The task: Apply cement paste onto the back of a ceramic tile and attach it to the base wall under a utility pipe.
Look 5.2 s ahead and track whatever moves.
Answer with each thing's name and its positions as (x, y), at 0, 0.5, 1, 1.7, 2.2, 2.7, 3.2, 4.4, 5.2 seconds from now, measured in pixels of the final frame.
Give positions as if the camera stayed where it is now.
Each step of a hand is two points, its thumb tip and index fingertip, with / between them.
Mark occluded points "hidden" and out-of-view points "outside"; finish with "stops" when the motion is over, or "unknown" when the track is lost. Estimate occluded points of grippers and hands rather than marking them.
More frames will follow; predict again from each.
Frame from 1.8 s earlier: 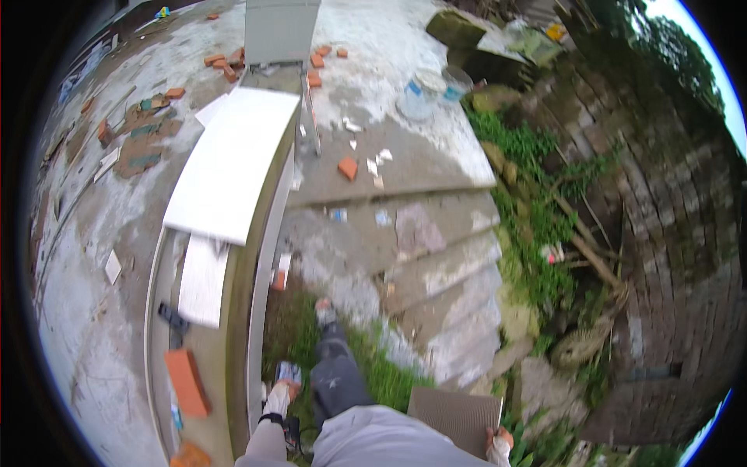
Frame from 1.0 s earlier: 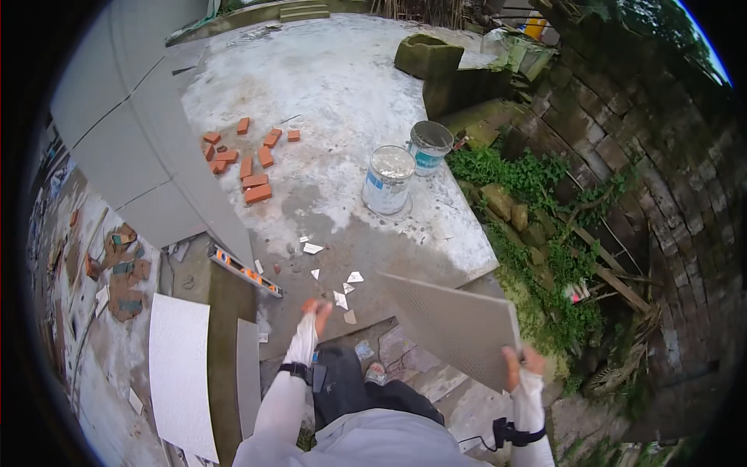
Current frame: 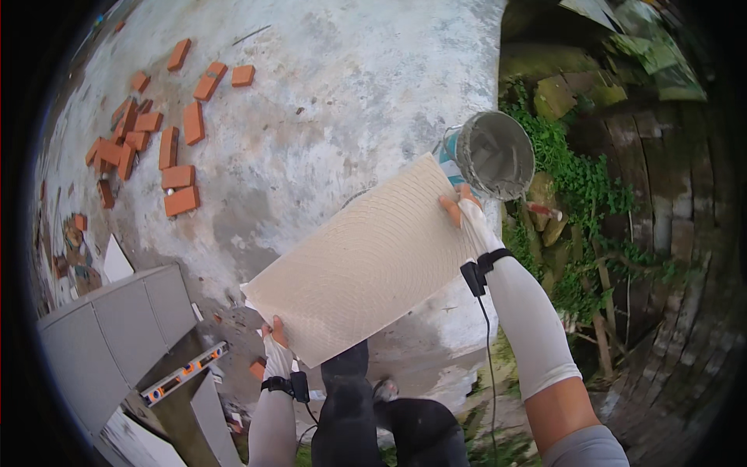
large rectangular ceramic tile: (360, 264) (377, 235) (377, 226) stops
red-handled trowel: (535, 208) (535, 208) (535, 208) (542, 147) (483, 148) (483, 173) (520, 157) (498, 133) (493, 165)
left hand: (276, 316)/(276, 318) (337, 329)/(333, 335) (416, 362)/(402, 363) (508, 356)/(494, 350) (515, 331)/(508, 330) (526, 325)/(516, 326) (527, 330)/(513, 329) (534, 340)/(512, 340) (539, 321)/(519, 322)
right hand: (444, 198)/(459, 190) (408, 135)/(413, 122) (540, 195)/(544, 184) (562, 149)/(567, 148) (497, 147)/(499, 146) (501, 182)/(500, 179) (554, 190)/(546, 178) (517, 130)/(520, 128) (525, 170)/(524, 164)

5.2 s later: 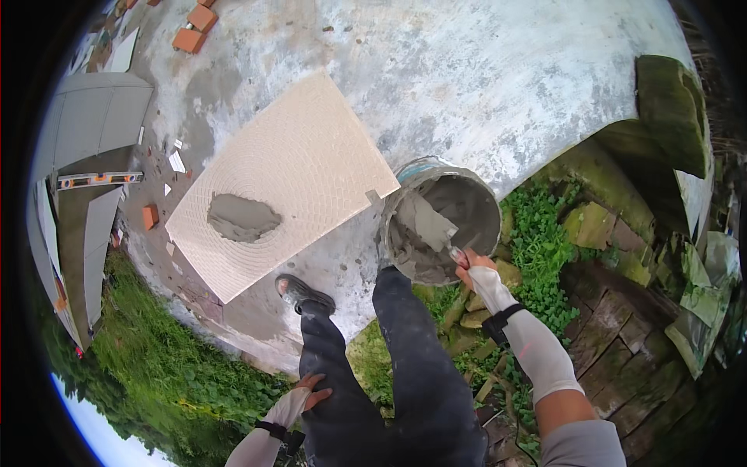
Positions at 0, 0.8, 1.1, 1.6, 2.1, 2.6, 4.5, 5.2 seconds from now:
red-handled trowel: (437, 231) (347, 195) (464, 244) (452, 255) (444, 267) (442, 236) (331, 201) (455, 200)
left hand: (330, 393)/(321, 374) (320, 410)/(316, 391) (326, 405)/(322, 384) (338, 398)/(335, 380) (338, 395)/(334, 379) (316, 387)/(314, 375) (301, 387)/(301, 376) (307, 384)/(307, 376)
right hand: (461, 267)/(469, 260) (361, 271)/(368, 258) (503, 299)/(518, 301) (466, 274)/(469, 275) (451, 299)/(458, 305) (470, 248)/(469, 247) (336, 279)/(346, 266) (473, 217)/(473, 216)

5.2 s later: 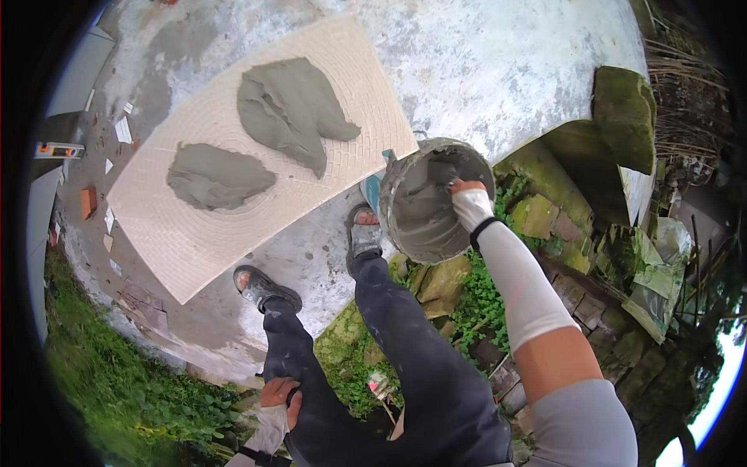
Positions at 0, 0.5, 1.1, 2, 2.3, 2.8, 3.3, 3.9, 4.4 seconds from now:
red-handled trowel: (444, 177) (411, 203) (440, 220) (369, 241) (472, 187) (444, 200) (414, 211) (537, 273) (417, 181)
left hand: (299, 396)/(297, 387) (303, 387)/(300, 378) (308, 389)/(306, 382) (299, 401)/(297, 390) (308, 399)/(306, 389) (313, 388)/(310, 380) (320, 390)/(317, 380) (271, 401)/(263, 386) (254, 413)/(249, 404)
right hand: (463, 194)/(462, 193) (426, 218)/(432, 212) (455, 272)/(462, 265) (403, 338)/(411, 321) (505, 213)/(515, 215) (459, 208)/(461, 206) (440, 243)/(441, 226) (512, 366)/(531, 345) (415, 285)/(428, 271)

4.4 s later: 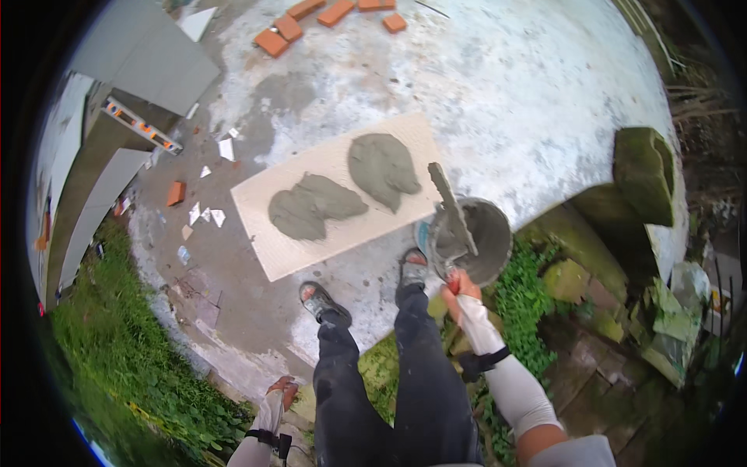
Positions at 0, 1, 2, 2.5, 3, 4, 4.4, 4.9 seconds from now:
red-handled trowel: (453, 219) (473, 256) (405, 184) (305, 250) (368, 232) (324, 217) (290, 241) (356, 201)
left hand: (295, 386)/(291, 380) (318, 360)/(314, 353) (264, 289)/(267, 285) (256, 266)/(276, 266) (254, 264)/(273, 265) (251, 272)/(277, 270) (262, 272)/(283, 267) (256, 273)/(277, 269)
right hand: (447, 286)/(456, 279) (506, 287)/(511, 281) (426, 225)/(425, 240) (324, 268)/(336, 270) (392, 260)/(388, 277) (336, 249)/(339, 243) (305, 259)/(310, 274) (372, 228)/(386, 223)

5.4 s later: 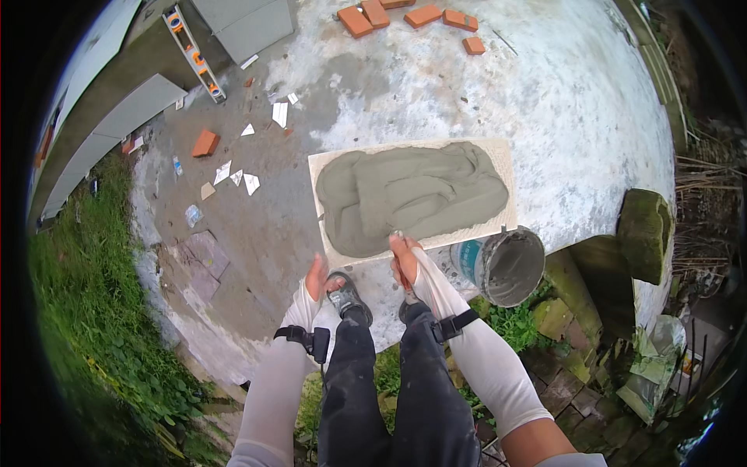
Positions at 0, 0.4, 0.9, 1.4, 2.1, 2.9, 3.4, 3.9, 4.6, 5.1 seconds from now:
red-handled trowel: (376, 215) (505, 179) (466, 217) (467, 230) (485, 236) (528, 189) (500, 245) (502, 200) (488, 123) (450, 124)
right hand: (402, 235)/(403, 250) (515, 206)/(526, 205) (488, 241)/(492, 241) (487, 260)/(481, 277) (508, 273)/(517, 266) (557, 203)/(559, 208) (526, 275)/(530, 270) (527, 228)/(528, 222) (525, 140)/(526, 139) (484, 127)/(490, 127)

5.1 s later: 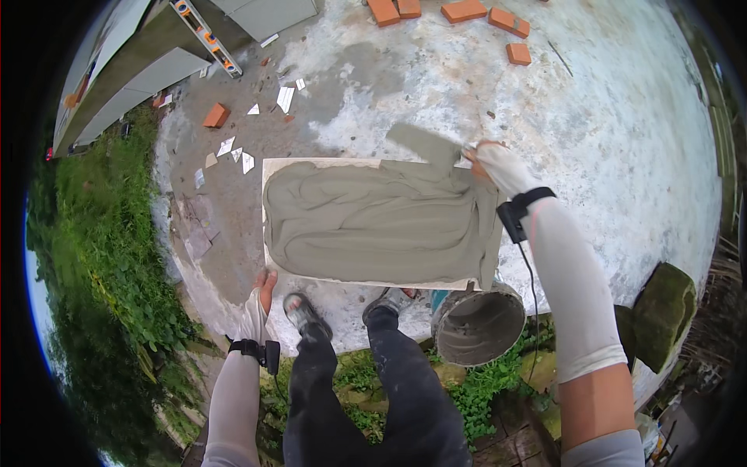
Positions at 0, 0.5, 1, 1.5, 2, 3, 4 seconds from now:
red-handled trowel: (430, 146) (469, 197) (281, 148) (242, 157) (264, 208) (293, 279) (287, 289)
left hand: (272, 272)/(266, 268) (261, 275)/(266, 268) (217, 296)/(221, 293) (233, 321)/(240, 318) (235, 323)/(243, 321) (229, 336)/(233, 330) (254, 375)/(259, 367)
right hand: (474, 158)/(484, 159) (474, 243)/(479, 249) (298, 201)/(304, 202) (254, 197)/(256, 196) (276, 259)/(285, 247) (330, 324)/(331, 314) (313, 329)/(315, 325)

